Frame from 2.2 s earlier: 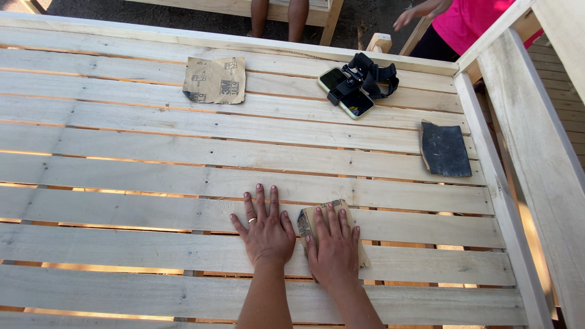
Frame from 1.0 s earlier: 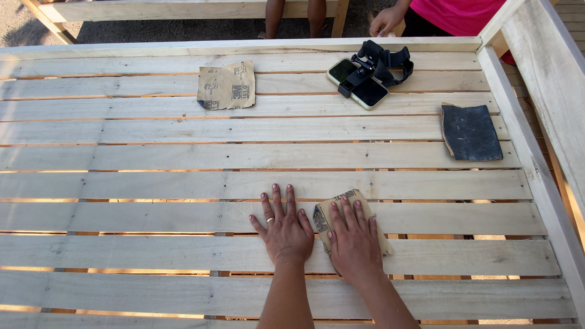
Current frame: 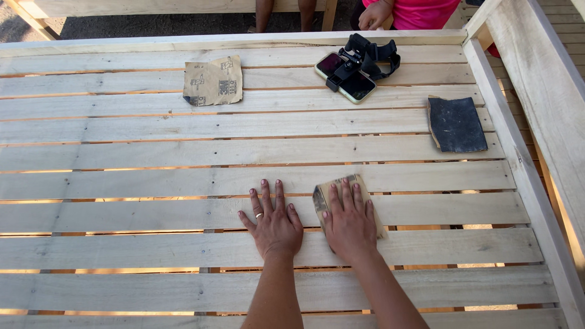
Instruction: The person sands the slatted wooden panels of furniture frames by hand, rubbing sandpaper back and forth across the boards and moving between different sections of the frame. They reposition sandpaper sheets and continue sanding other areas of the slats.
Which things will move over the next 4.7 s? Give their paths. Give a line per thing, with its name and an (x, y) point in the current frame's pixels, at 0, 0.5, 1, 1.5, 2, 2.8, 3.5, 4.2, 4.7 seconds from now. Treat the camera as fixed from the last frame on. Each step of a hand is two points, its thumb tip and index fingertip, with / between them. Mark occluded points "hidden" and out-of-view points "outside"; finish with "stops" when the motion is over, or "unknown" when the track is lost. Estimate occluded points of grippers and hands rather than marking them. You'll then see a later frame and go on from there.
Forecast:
tan sandpaper sheet: (347, 211) (346, 196) (348, 200) (353, 218) (361, 212) (359, 214) (348, 210) (330, 213) (335, 203)
right hand: (325, 210)/(334, 183) (325, 200)/(336, 174) (327, 202)/(337, 176) (327, 215)/(340, 188) (326, 210)/(349, 180) (324, 213)/(349, 185) (318, 216)/(327, 186) (306, 225)/(300, 193) (309, 209)/(305, 184)

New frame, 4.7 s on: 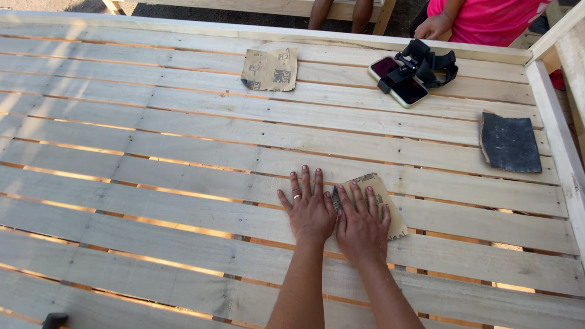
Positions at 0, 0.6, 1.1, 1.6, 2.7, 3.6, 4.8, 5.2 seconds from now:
tan sandpaper sheet: (369, 210) (377, 203) (335, 190) (317, 219) (291, 214) (277, 182) (285, 197) (265, 170)
left hand: (326, 195)/(318, 171) (243, 216)/(222, 194) (246, 219)/(224, 196) (249, 223)/(230, 200) (249, 220)/(230, 196) (243, 219)/(232, 196) (245, 221)/(233, 197) (240, 222)/(229, 197)
right hand: (341, 212)/(341, 186) (348, 203)/(362, 176) (304, 192)/(315, 165) (288, 230)/(286, 203) (265, 230)/(259, 202) (255, 192)/(258, 164) (268, 212)/(265, 185) (247, 184)/(245, 157)

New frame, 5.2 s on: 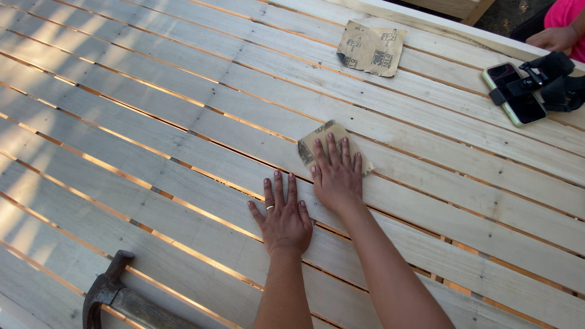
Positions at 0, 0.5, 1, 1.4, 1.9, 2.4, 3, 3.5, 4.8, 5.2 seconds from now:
tan sandpaper sheet: (335, 155) (336, 139) (350, 199) (337, 165) (333, 146) (343, 192) (351, 220) (335, 298) outside outside
left hand: (299, 204)/(291, 175) (300, 204)/(292, 176) (301, 204)/(291, 177) (298, 205)/(289, 177) (299, 206)/(291, 176) (300, 205)/(291, 176) (305, 189)/(289, 159) (293, 280)/(277, 238) outside outside
right hand: (313, 166)/(316, 137) (314, 147)/(319, 121) (329, 213)/(333, 183) (316, 178)/(323, 150) (312, 156)/(318, 130) (320, 204)/(323, 173) (327, 228)/(333, 199) (324, 282)/(334, 275) outside outside

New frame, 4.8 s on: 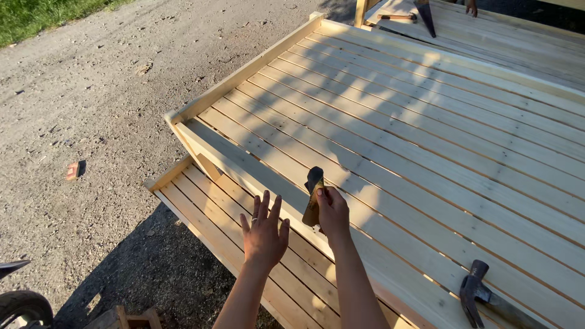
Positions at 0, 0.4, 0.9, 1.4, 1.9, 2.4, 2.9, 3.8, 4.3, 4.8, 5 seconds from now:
tan sandpaper sheet: (314, 198) (271, 166) (222, 122) (198, 96) (181, 90) (236, 75) (282, 48) (359, 47) (393, 65) (419, 80) (451, 95)
left hand: (287, 220)/(278, 196) (267, 176)/(257, 155) (192, 151)/(186, 139) (158, 121)/(160, 112) (185, 86)/(196, 90) (237, 66)/(245, 77) (290, 46)/(293, 55) (371, 37)/(370, 47) (409, 54)/(408, 64) (430, 81)/(426, 89) (466, 99)/(460, 107)
right hand: (314, 174)/(312, 181) (268, 152)/(272, 157) (223, 113)/(228, 114) (201, 83)/(205, 92) (186, 79)/(196, 80) (236, 74)/(243, 75) (275, 49)/(283, 44) (365, 55)/(372, 64) (392, 67)/(396, 79) (413, 74)/(417, 80) (449, 89)/(455, 96)

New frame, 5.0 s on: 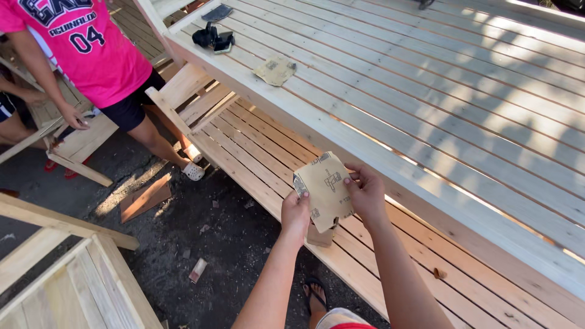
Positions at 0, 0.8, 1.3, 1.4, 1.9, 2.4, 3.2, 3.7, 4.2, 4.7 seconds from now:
tan sandpaper sheet: (325, 191) (317, 123) (321, 139) (319, 139) (313, 141) (307, 145) (320, 110) (326, 100) (335, 86) (334, 87)
tan sandpaper sheet with 3M print: (275, 70) (275, 70) (298, 104) (298, 103) (299, 85) (250, 59) stops
left hand: (309, 185)/(317, 179) (290, 99)/(293, 98) (298, 121)/(295, 108) (303, 123)/(297, 105) (301, 80)/(301, 85) (283, 88)/(273, 69) (301, 90)/(297, 76) stops
right hand: (340, 171)/(340, 154) (332, 121)/(342, 116) (339, 138)/(343, 139) (338, 137)/(341, 140) (330, 139)/(335, 143) (321, 145)/(327, 146) (295, 112)/(325, 97) (319, 97)/(323, 85) (331, 90)/(342, 69) (328, 90)/(345, 63)

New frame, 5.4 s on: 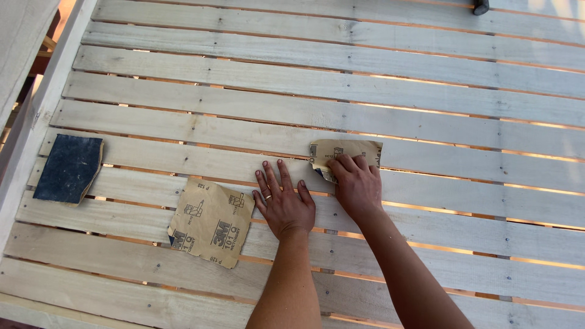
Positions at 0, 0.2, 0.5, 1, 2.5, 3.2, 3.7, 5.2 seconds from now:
tan sandpaper sheet: (346, 164) (349, 165) (337, 165) (341, 165) (338, 163) (336, 163) (355, 197) (337, 167)
right hand: (340, 176)/(330, 161) (340, 182)/(333, 165) (326, 183)/(319, 155) (314, 183)/(316, 154) (309, 182)/(313, 151) (311, 178)/(315, 147) (329, 214)/(324, 182) (312, 184)/(310, 156)

